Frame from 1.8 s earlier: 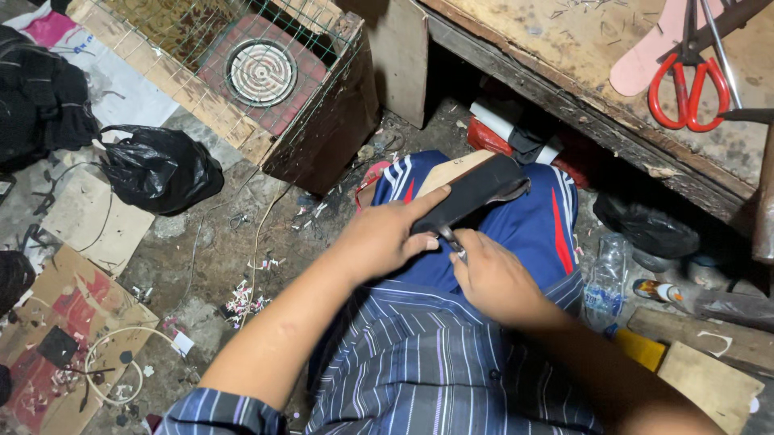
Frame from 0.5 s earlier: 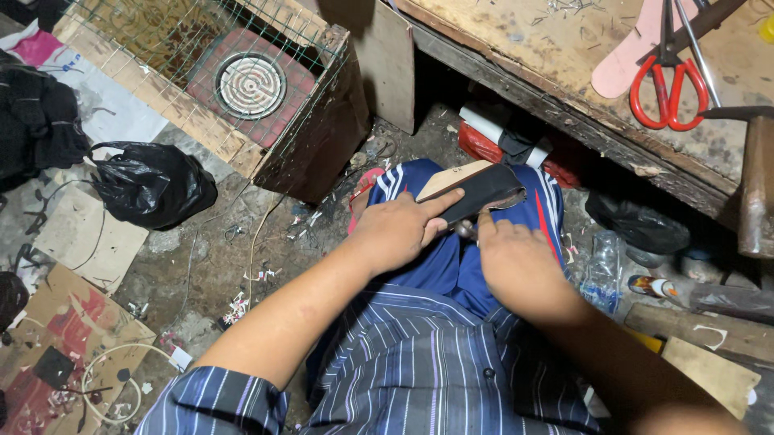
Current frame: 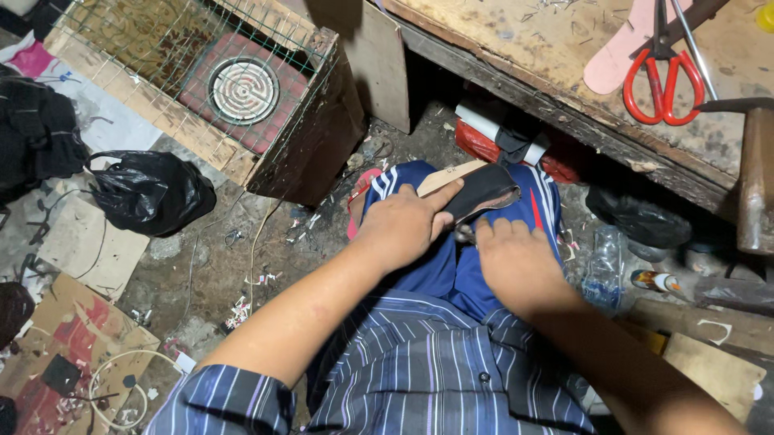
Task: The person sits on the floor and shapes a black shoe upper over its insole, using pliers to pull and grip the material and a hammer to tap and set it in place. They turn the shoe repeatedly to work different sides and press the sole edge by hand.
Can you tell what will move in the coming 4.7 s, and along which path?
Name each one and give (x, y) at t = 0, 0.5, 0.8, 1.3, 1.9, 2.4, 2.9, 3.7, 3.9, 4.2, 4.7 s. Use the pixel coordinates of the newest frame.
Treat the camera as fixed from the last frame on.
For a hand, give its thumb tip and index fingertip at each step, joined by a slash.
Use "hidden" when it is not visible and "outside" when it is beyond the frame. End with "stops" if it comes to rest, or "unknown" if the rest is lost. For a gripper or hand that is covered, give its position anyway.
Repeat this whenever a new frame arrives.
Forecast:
black shoe on wooden last: (467, 193) (468, 191) (468, 188) (466, 184) (457, 221) (459, 224) (461, 221) (457, 202) (460, 206) (462, 202) (422, 179)
gray-handled pincer pliers: (479, 238) (488, 241) (521, 304) (503, 295) stops
wooden-handled hammer: (757, 163) (757, 163) (757, 163) (758, 151) (570, 241) (494, 247) (450, 251) (452, 232) (504, 218) (559, 202) (773, 132)
left hand: (449, 219)/(459, 182) (457, 217)/(460, 173) (461, 212)/(458, 168) (475, 204)/(454, 161) (426, 245)/(429, 222) (432, 248)/(434, 221) (431, 254)/(434, 220) (422, 248)/(412, 185) (428, 246)/(429, 196) (425, 246)/(427, 195) (410, 216)/(403, 188)
right hand: (492, 246)/(489, 226) (502, 257)/(503, 245) (519, 322)/(512, 273) (684, 197)/(745, 178) (586, 255)/(584, 237) (494, 271)/(504, 244) (475, 271)/(487, 245) (493, 267)/(497, 218) (522, 253)/(532, 202) (567, 233)/(588, 183) (740, 170)/outside

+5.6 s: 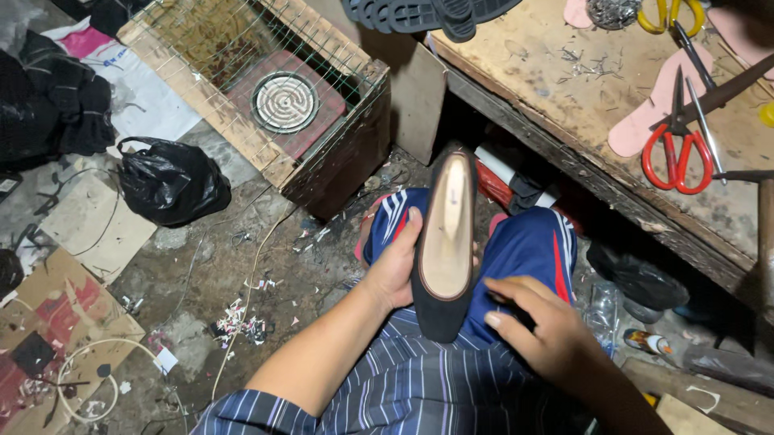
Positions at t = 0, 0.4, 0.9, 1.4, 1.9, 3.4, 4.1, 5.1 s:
black shoe on wooden last: (446, 242) (432, 206) (425, 183) (465, 225) (510, 291) (461, 242) (451, 240) (460, 214)
gray-handled pincer pliers: (513, 311) (541, 348) (552, 350) hidden hidden hidden hidden hidden
wooden-handled hammer: (766, 230) (766, 230) (766, 230) (766, 230) (766, 230) (744, 227) (512, 246) (713, 173)
left hand: (414, 208)/(471, 223) (396, 176)/(450, 181) (390, 159)/(444, 162) (430, 203)/(477, 207) (481, 286)/(516, 281) (400, 191)/(428, 203) (409, 190)/(423, 208) (414, 142)/(433, 165)
right hand: (515, 323)/(510, 292) (561, 359)/(560, 336) (540, 353)/(537, 335) (482, 322)/(488, 265) (579, 274)/(550, 210) (703, 242)/(718, 237) (532, 293)/(531, 290) (519, 272)/(536, 224)

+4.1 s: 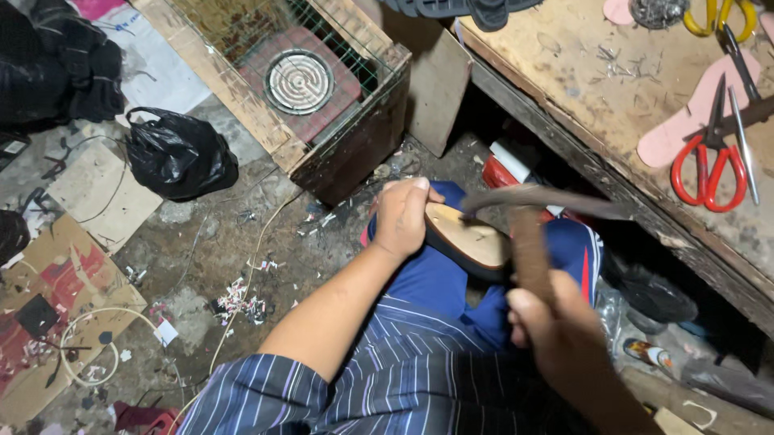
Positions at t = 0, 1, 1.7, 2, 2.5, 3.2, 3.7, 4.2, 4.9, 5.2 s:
black shoe on wooden last: (462, 238) (472, 211) (443, 264) (454, 269) (416, 200) (423, 210) (432, 217) (433, 216) (419, 202) (425, 210)
gray-handled pincer pliers: hidden hidden (539, 361) (539, 361) (563, 347) (465, 310) (456, 286) (454, 275) (518, 229) (611, 147)
wooden-handled hammer: (530, 254) (768, 194) stops
left hand: (423, 183)/(435, 202) (431, 133)/(449, 158) (454, 161)/(469, 183) (474, 171)/(491, 190) (394, 110)/(413, 128) (422, 124)/(434, 147) (446, 146)/(452, 169) (437, 144)/(443, 164) (403, 131)/(417, 125) (422, 172)/(417, 128)
right hand: (542, 300)/(540, 296) (529, 275)/(550, 228) (472, 216)/(473, 197) (505, 191)/(500, 196) (555, 344)/(560, 322) (470, 327)/(438, 301) (469, 291)/(429, 267) (457, 259)/(420, 254) (520, 206)/(490, 209) (600, 137)/(585, 142)

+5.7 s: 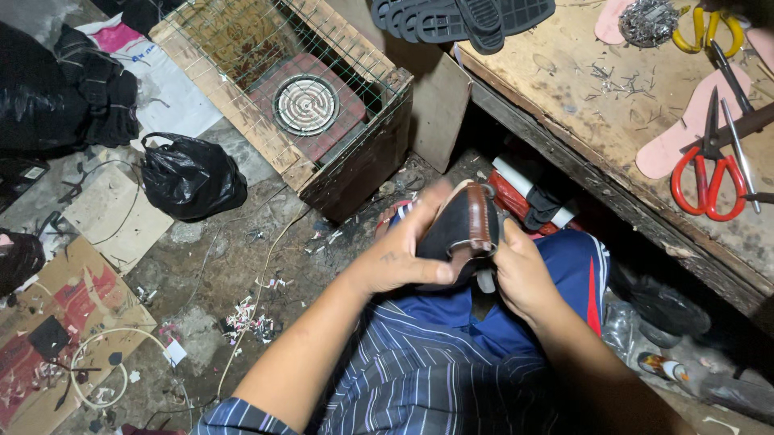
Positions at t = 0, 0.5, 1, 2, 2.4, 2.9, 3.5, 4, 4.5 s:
black shoe on wooden last: (460, 230) (348, 170) (243, 182) (278, 123) (282, 124) (283, 124) (266, 237) (397, 210) (446, 238)
gray-handled pincer pliers: (486, 275) (556, 214) (605, 274) (661, 312) (658, 319) (659, 321) (489, 260) (451, 248) (495, 302)
left hand: (445, 270)/(445, 184) (338, 205)/(361, 178) (276, 201)/(228, 191) (283, 145)/(256, 135) (283, 145)/(256, 133) (285, 147)/(258, 134) (274, 274)/(290, 236) (349, 145)/(378, 146) (457, 204)/(442, 213)
right hand: (484, 224)/(471, 215) (534, 236)/(551, 209) (596, 282)/(627, 271) (633, 315)/(654, 303) (633, 313)/(653, 302) (635, 320)/(655, 309) (483, 284)/(489, 258) (426, 261)/(443, 222) (499, 334)/(477, 303)

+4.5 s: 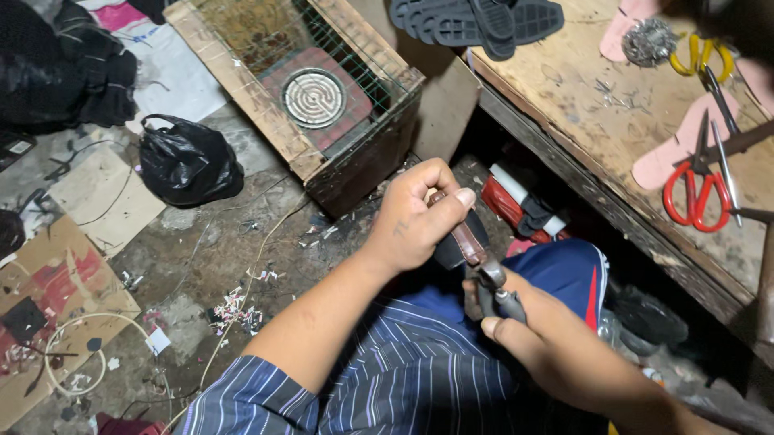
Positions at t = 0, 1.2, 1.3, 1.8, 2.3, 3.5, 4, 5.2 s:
black shoe on wooden last: (455, 232) (445, 218) (438, 215) (449, 216) (435, 212) (407, 205) (426, 220) (422, 230)
gray-handled pincer pliers: (498, 296) (488, 245) (486, 242) (500, 257) (477, 235) (439, 240) (456, 267) (446, 268)
left hand: (468, 200)/(452, 208) (447, 164)/(433, 179) (441, 155)/(430, 174) (449, 160)/(437, 179) (433, 150)/(423, 169) (414, 212)/(421, 175) (424, 231)/(435, 188) (423, 241)/(425, 208)
right hand: (498, 328)/(477, 298) (453, 246)/(461, 239) (456, 251)/(462, 237) (484, 265)/(495, 231) (453, 233)/(469, 220) (436, 259)/(451, 253) (448, 280)/(429, 279) (441, 267)/(457, 263)

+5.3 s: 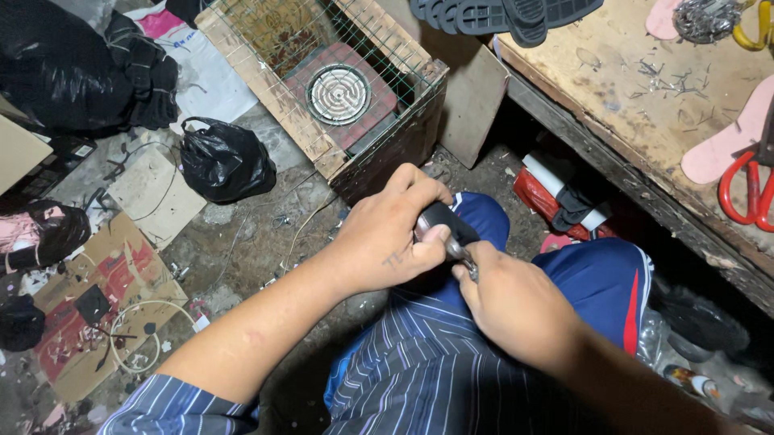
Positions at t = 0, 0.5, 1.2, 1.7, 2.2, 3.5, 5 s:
black shoe on wooden last: (443, 227) (437, 228) (430, 227) (513, 234) (527, 238) (553, 262) (502, 275)
gray-handled pincer pliers: (468, 265) (476, 290) (453, 291) (495, 262) (496, 278) (566, 346) (566, 346)
wooden-handled hammer: hidden hidden hidden hidden hidden (671, 279) outside
left hand: (441, 237)/(443, 201) (435, 240)/(435, 204) (427, 237)/(421, 197) (475, 243)/(487, 219) (478, 259)/(487, 232) (505, 279)/(509, 225) (505, 227)/(524, 196)
right hand: (460, 274)/(475, 269) (440, 282)/(448, 291) (430, 279)/(430, 286) (484, 280)/(502, 272) (497, 297)/(511, 297) (646, 295)/(648, 297) (577, 358)/(601, 324)

